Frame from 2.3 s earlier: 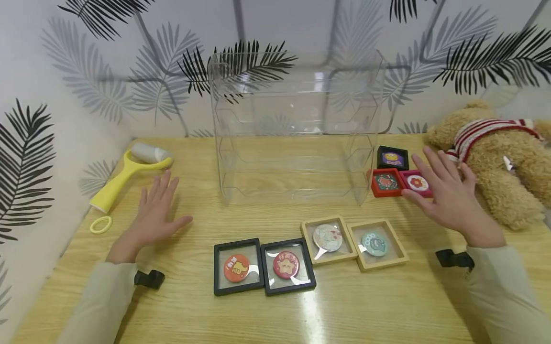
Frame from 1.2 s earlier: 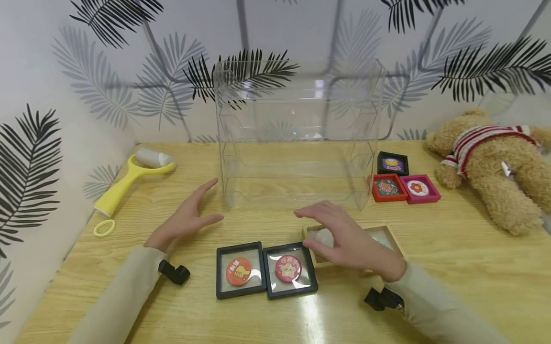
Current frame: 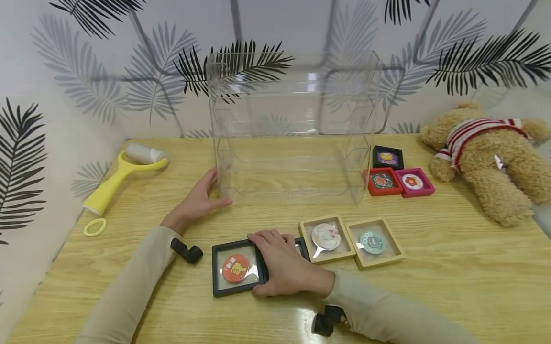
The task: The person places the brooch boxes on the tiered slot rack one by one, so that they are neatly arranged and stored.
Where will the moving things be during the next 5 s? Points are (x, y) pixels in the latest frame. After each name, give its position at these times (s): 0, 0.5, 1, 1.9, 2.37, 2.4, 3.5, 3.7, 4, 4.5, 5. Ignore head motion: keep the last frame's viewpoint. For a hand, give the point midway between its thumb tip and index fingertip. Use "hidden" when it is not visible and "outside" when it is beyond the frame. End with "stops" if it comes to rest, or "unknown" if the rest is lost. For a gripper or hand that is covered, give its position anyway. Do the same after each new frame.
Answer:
black brooch box with orange thumbs-up badge: (236, 268) (232, 253) (230, 262) (251, 153) (269, 50) (270, 48) (248, 65) stops
right hand: (253, 255) (251, 242) (252, 244) (278, 138) (294, 54) (295, 51) (278, 51) (283, 56) (291, 97) (299, 172) (296, 231)

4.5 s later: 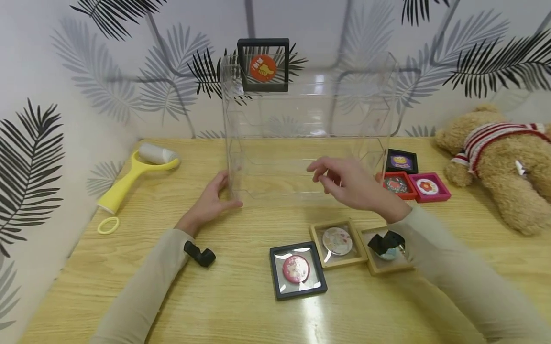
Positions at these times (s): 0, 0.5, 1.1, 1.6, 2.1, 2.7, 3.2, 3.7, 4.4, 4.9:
black brooch box with red star badge: (297, 270) (297, 270) (297, 270) (299, 271) (297, 258) (294, 254) (309, 210) (346, 99) (350, 47) (335, 65)
right hand: (312, 175) (308, 235) (311, 262) (309, 258) (306, 249) (308, 234) (328, 193) (373, 96) (368, 41) (354, 51)

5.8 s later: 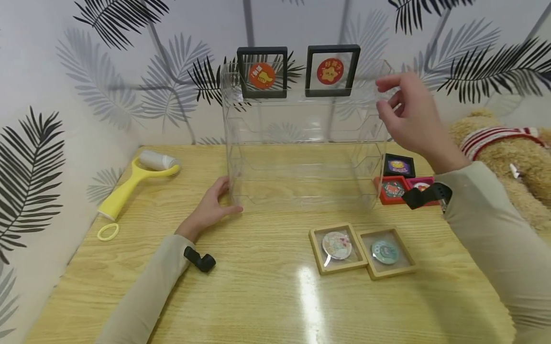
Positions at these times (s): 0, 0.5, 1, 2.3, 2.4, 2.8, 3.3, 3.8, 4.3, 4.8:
tan brooch box with white patterned badge: (337, 247) (337, 247) (337, 247) (337, 246) (337, 244) (331, 232) (328, 239) (315, 219) (299, 149) (282, 97)
right hand: (371, 100) (368, 148) (348, 194) (340, 238) (339, 237) (335, 228) (335, 217) (328, 198) (317, 140) (304, 98)

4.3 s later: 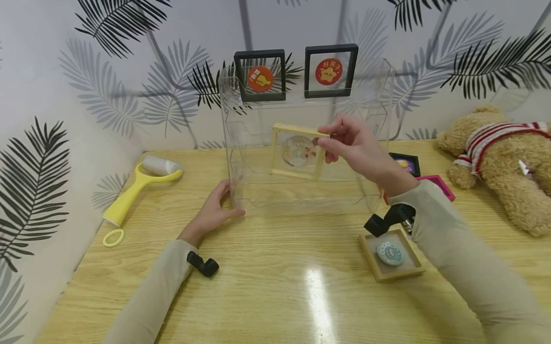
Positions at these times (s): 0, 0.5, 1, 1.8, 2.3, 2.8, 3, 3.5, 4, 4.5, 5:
tan brooch box with white patterned badge: (299, 151) (281, 100) (268, 121) stops
tan brooch box with teal badge: (391, 254) (391, 254) (391, 254) (391, 254) (391, 254) (391, 254) (391, 254) (391, 254) (390, 256) (394, 253) (381, 240)
right hand: (317, 142) (303, 99) (282, 111) (313, 114) (340, 157) (373, 213) (383, 225) (397, 236) (395, 243) (397, 243) (389, 228)

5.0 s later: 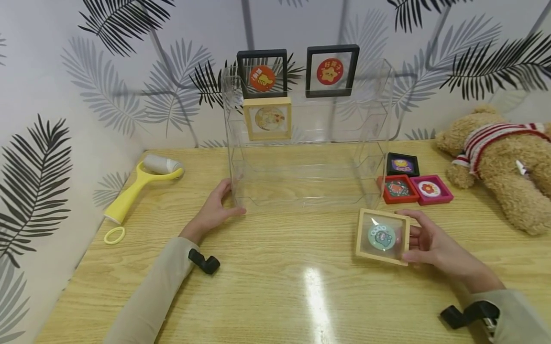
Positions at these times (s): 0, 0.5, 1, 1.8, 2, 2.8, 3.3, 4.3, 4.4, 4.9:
tan brooch box with teal badge: (382, 236) (367, 225) (352, 164) (334, 99) (328, 104) (330, 116) stops
right hand: (388, 227) (381, 208) (373, 153) (350, 93) (343, 98) (348, 103) (386, 87) (401, 155) (400, 158) (398, 163)

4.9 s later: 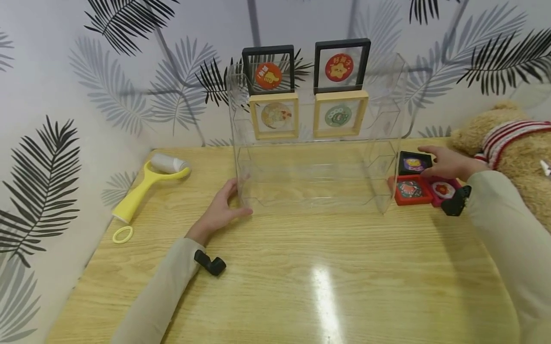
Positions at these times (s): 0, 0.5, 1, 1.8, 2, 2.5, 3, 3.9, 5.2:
small black brooch box with purple badge: (415, 163) (415, 161) (427, 153) (440, 172) (432, 167) (341, 170) (300, 153) (278, 163) (276, 163)
right hand: (411, 162) (413, 159) (419, 156) (433, 170) (427, 167) (346, 163) (310, 146) (291, 156) (404, 182)

